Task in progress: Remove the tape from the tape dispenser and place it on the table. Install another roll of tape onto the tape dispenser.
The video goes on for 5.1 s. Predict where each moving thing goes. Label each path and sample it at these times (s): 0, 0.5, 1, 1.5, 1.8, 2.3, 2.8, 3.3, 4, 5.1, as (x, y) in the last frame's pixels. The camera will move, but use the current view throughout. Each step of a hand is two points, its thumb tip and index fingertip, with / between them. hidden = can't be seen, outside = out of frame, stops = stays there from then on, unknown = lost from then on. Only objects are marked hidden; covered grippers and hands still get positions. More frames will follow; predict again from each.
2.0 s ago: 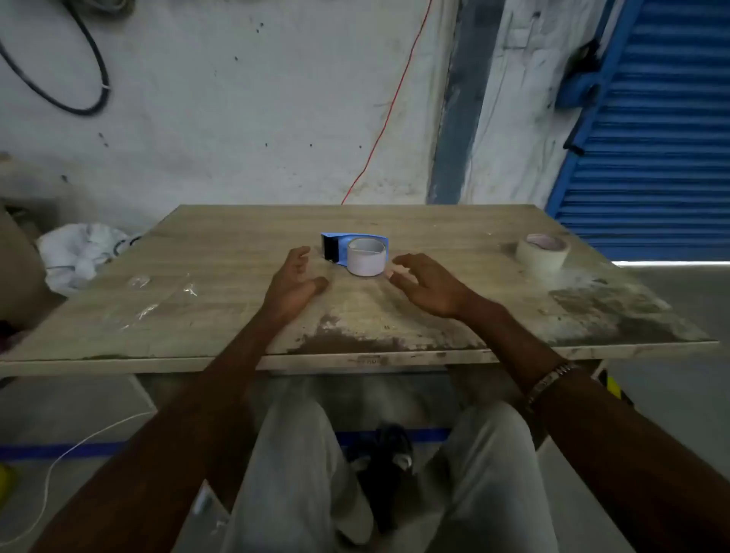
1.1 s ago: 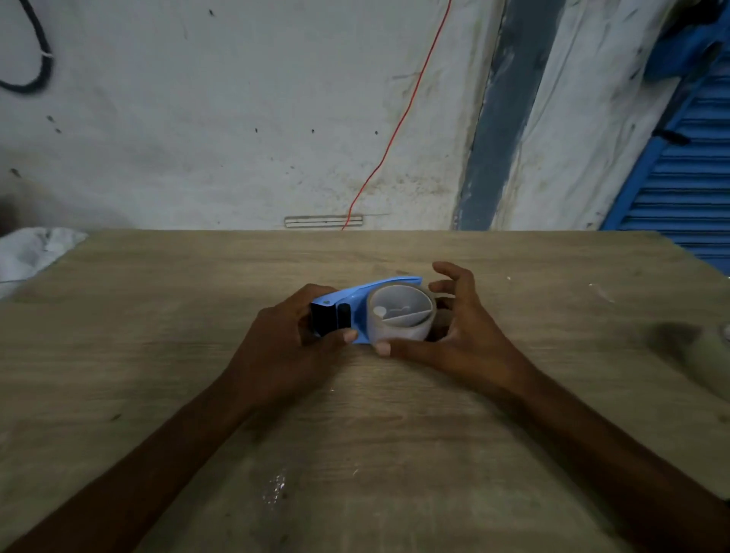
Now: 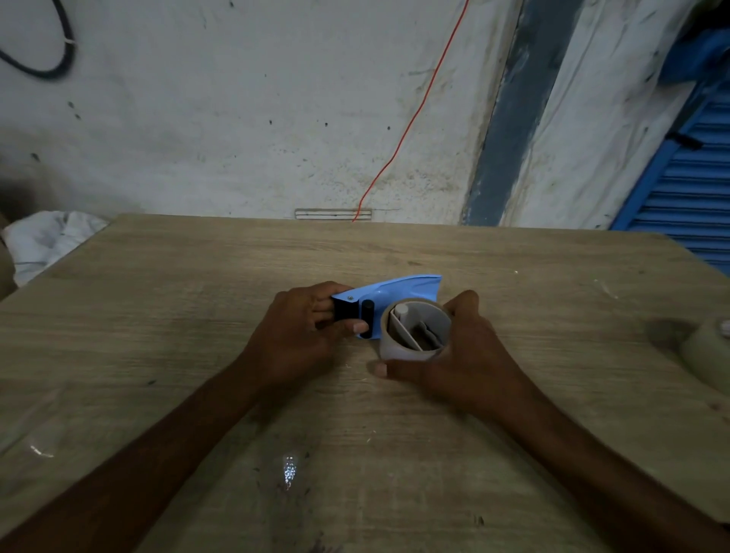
blue tape dispenser: (386, 308) (383, 309) (400, 321) (410, 327) (448, 355) (459, 362) (462, 368) (441, 361) (450, 364) (460, 367)
nearly empty white tape roll: (414, 333) (422, 321) (539, 267) (547, 322) outside outside stops
full roll of clear tape: (709, 353) (709, 353) (709, 353) (709, 353) (709, 353) outside (661, 305) (499, 348) (485, 383) (486, 395)
left hand: (360, 330)/(361, 293) (359, 334)/(363, 297) (364, 331)/(368, 304) (368, 335)/(382, 303) (401, 361)/(416, 329) (411, 367)/(428, 332) (418, 374)/(430, 330) (414, 374)/(426, 328) (419, 382)/(430, 316) (417, 394)/(447, 357)
right hand: (375, 375)/(434, 315) (392, 354)/(424, 280) (497, 293)/(550, 241) (518, 358)/(543, 292) (696, 484)/(710, 404) outside (652, 327)/(686, 295) (482, 413)/(483, 349) (480, 440)/(472, 368) (478, 463)/(466, 402)

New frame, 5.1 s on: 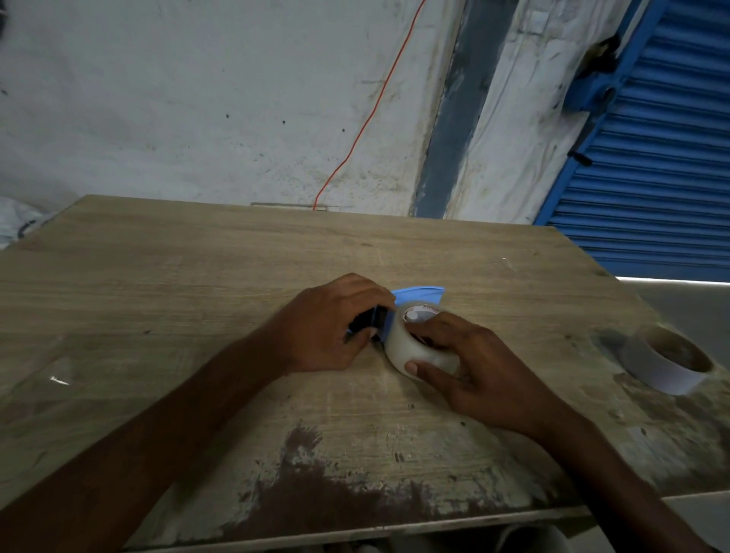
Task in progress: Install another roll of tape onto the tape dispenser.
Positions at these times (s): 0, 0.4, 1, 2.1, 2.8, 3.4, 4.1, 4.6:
blue tape dispenser: (399, 307) (394, 304) (389, 305) (393, 310) (400, 310) (404, 311) (381, 337) (384, 338)
full roll of clear tape: (421, 339) (421, 341) (417, 340) (420, 345) (423, 344) (425, 346) (412, 366) (414, 364)
left hand: (369, 329)/(391, 302) (377, 339)/(388, 313) (373, 323)/(380, 312) (372, 334)/(391, 298) (366, 328)/(391, 296) (381, 324)/(392, 317) (366, 329)/(380, 334) (363, 329)/(376, 323)
right hand: (411, 366)/(403, 331) (413, 364)/(408, 341) (408, 364)/(401, 339) (395, 371)/(412, 361) (396, 371)/(421, 367) (400, 370)/(427, 312) (384, 400)/(407, 323) (386, 394)/(406, 332)

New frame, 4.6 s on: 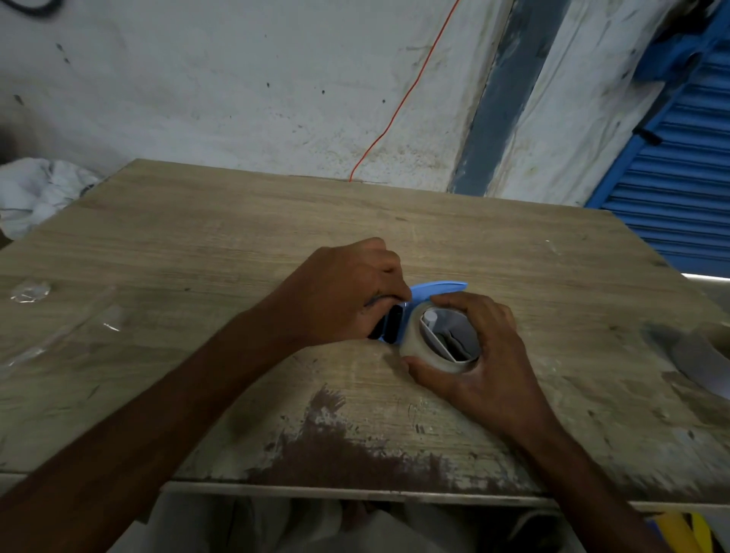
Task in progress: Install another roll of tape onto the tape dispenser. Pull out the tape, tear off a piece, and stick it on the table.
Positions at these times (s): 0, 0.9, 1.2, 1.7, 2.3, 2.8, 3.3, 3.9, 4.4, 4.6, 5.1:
blue tape dispenser: (413, 310) (418, 311) (416, 311) (414, 300) (413, 300) (414, 298) (414, 290) (408, 294) (407, 284) (408, 284) (424, 271)
full roll of clear tape: (441, 339) (439, 341) (441, 341) (439, 337) (434, 337) (433, 335) (435, 330) (433, 331) (431, 321) (431, 321) (450, 303)
left hand: (392, 300)/(405, 295) (366, 314)/(373, 311) (361, 314)/(364, 311) (352, 316)/(350, 316) (365, 297)/(358, 301) (369, 304)/(361, 301) (355, 295)/(343, 298) (346, 297)/(338, 290) (338, 287)/(337, 283) (337, 288)/(336, 283) (332, 247)/(343, 306)
right hand: (411, 365)/(436, 306) (399, 363)/(432, 312) (403, 366)/(438, 299) (419, 370)/(428, 264) (417, 374)/(428, 274) (416, 374)/(430, 274) (420, 370)/(434, 271) (420, 386)/(443, 267) (428, 376)/(447, 271) (413, 369)/(438, 274) (421, 345)/(460, 266)

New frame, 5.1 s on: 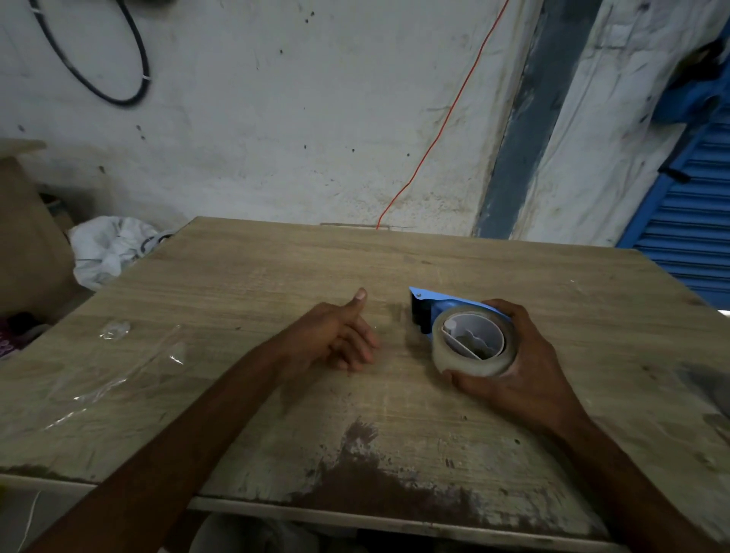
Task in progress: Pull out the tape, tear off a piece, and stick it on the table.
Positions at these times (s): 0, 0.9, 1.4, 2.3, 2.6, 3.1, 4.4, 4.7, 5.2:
blue tape dispenser: (447, 312) (403, 327) (396, 325) (480, 534) outside outside outside outside outside
full roll of clear tape: (473, 342) (421, 362) (402, 363) outside outside outside outside outside outside
piece of clear tape: hidden hidden hidden (428, 394) (445, 422) (435, 415) (426, 450) (427, 449) (428, 428)
left hand: (364, 291)/(374, 345) (371, 302)/(378, 301) (368, 295)/(371, 297) (428, 380)/(431, 378) (444, 407)/(442, 401) (418, 357)/(415, 355) (456, 510)/(413, 380) (455, 526)/(414, 380) (452, 470)/(414, 373)
right hand: (447, 382)/(480, 307) (457, 398)/(427, 324) (417, 329)/(423, 329) (491, 463)/(468, 501) (485, 505)/(460, 541) outside outside outside outside

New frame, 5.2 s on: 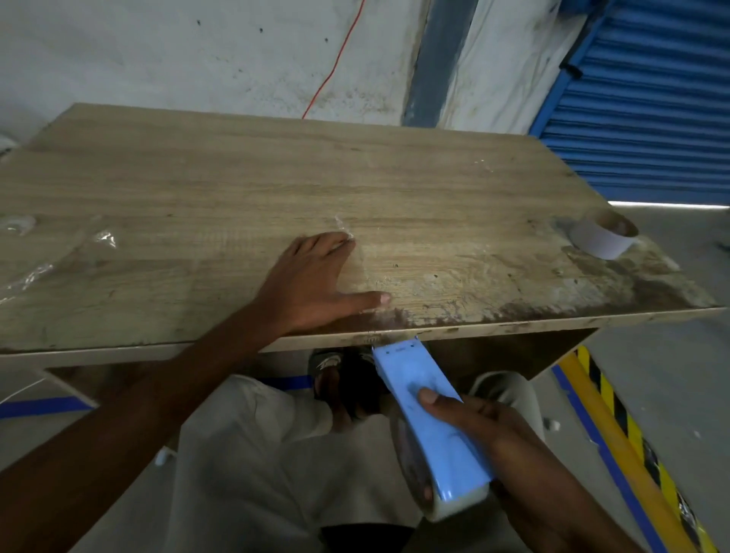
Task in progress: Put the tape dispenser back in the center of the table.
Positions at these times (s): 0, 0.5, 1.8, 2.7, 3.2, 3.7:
blue tape dispenser: (430, 418) (475, 80) (360, 121) (368, 142) (375, 96) outside
full roll of clear tape: (437, 468) (465, 146) (379, 131) (390, 149) (394, 105) outside
piece of clear tape: (367, 279) (346, 255) (346, 255) (346, 255) (346, 255) hidden
left hand: (388, 294)/(353, 236) (383, 155)/(400, 171) (357, 172)/(324, 167) (317, 180)/(308, 154) (324, 202)/(308, 181) outside
right hand: (424, 439)/(406, 446) (456, 156)/(438, 178) (359, 205)/(375, 149) (359, 200)/(376, 148) (358, 195)/(384, 150) outside

